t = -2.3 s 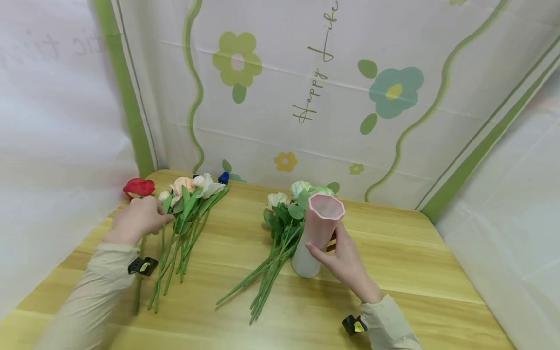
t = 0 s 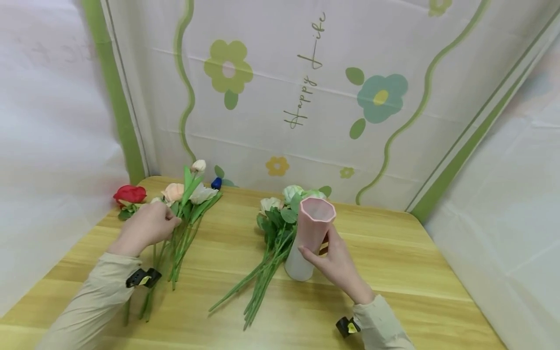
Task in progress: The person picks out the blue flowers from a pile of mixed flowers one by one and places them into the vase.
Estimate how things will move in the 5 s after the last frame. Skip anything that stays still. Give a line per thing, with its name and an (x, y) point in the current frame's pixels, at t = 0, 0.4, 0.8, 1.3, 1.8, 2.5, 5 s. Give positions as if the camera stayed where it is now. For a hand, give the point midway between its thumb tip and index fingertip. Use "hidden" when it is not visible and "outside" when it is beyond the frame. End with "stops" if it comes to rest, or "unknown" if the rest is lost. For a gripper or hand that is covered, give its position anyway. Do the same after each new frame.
white tulip: (181, 206) (194, 205) (239, 226) (276, 223) (285, 232) stops
red rose: (132, 209) (132, 209) (132, 209) (132, 209) (132, 209) (132, 209) (170, 212)
left hand: (168, 227) (189, 223) (232, 241) (271, 240) (278, 250) (274, 252) (154, 225)

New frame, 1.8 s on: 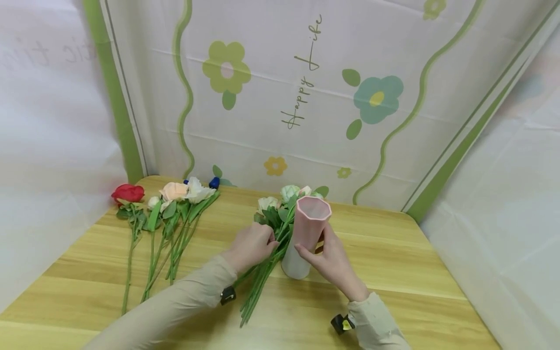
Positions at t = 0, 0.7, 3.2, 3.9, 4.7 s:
red rose: (134, 231) (134, 231) (165, 210) (206, 212) (252, 214)
left hand: (274, 248) (271, 250) (152, 223) (196, 223) (243, 225)

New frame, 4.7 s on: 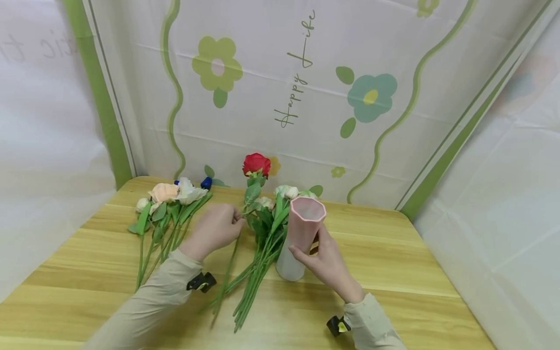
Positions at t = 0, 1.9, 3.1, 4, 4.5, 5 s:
red rose: (245, 216) (299, 193) stops
white ruffled flower: (187, 196) (187, 196) (183, 190) (232, 186) (245, 212) (243, 212)

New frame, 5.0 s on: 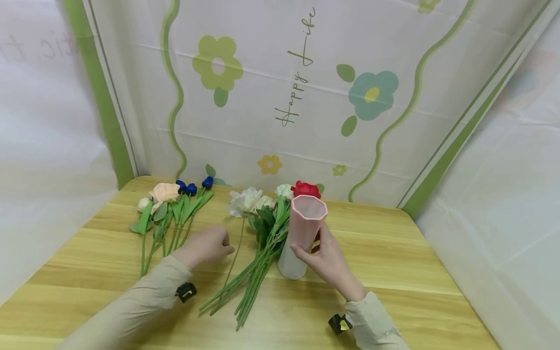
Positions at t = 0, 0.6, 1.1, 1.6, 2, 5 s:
left hand: (226, 254) (196, 240) unknown

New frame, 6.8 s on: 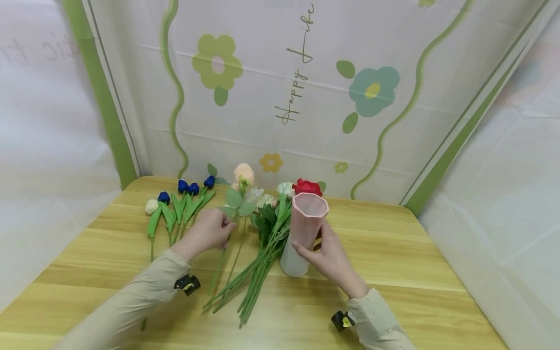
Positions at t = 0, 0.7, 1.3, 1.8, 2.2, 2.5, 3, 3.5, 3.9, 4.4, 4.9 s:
peach rose: (235, 211) (253, 212) stops
white tulip: (152, 248) (152, 248) (152, 248) (152, 248) (149, 249) (146, 245) (185, 229) (231, 232) (257, 230) stops
left hand: (229, 233) (230, 241) (151, 236) (143, 253) (143, 255) (141, 250) (179, 237) (226, 238) (252, 239) (248, 242) (193, 229)

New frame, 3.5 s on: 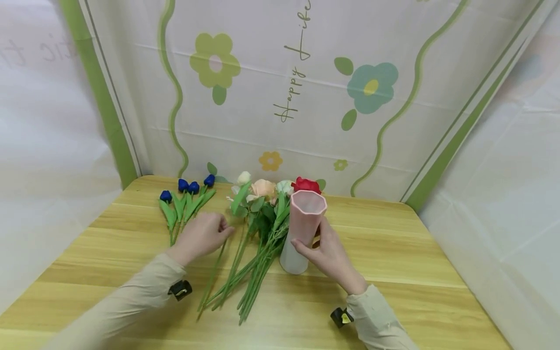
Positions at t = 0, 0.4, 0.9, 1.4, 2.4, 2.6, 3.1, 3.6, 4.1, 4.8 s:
white tulip: (228, 230) (254, 228) (248, 228) stops
blue tulip: (197, 205) (197, 205) (197, 205) (197, 205) (197, 205) (198, 206) (198, 208) (210, 204) (222, 193) (246, 179)
left hand: (225, 236) (251, 237) (247, 241) (193, 228) (188, 237) (188, 240) (192, 239) (196, 237) (208, 231) (234, 229)
right hand: (300, 231) (300, 230) (300, 230) (299, 229) (299, 229) (299, 229) (299, 229) (300, 228) (318, 214) (330, 222)

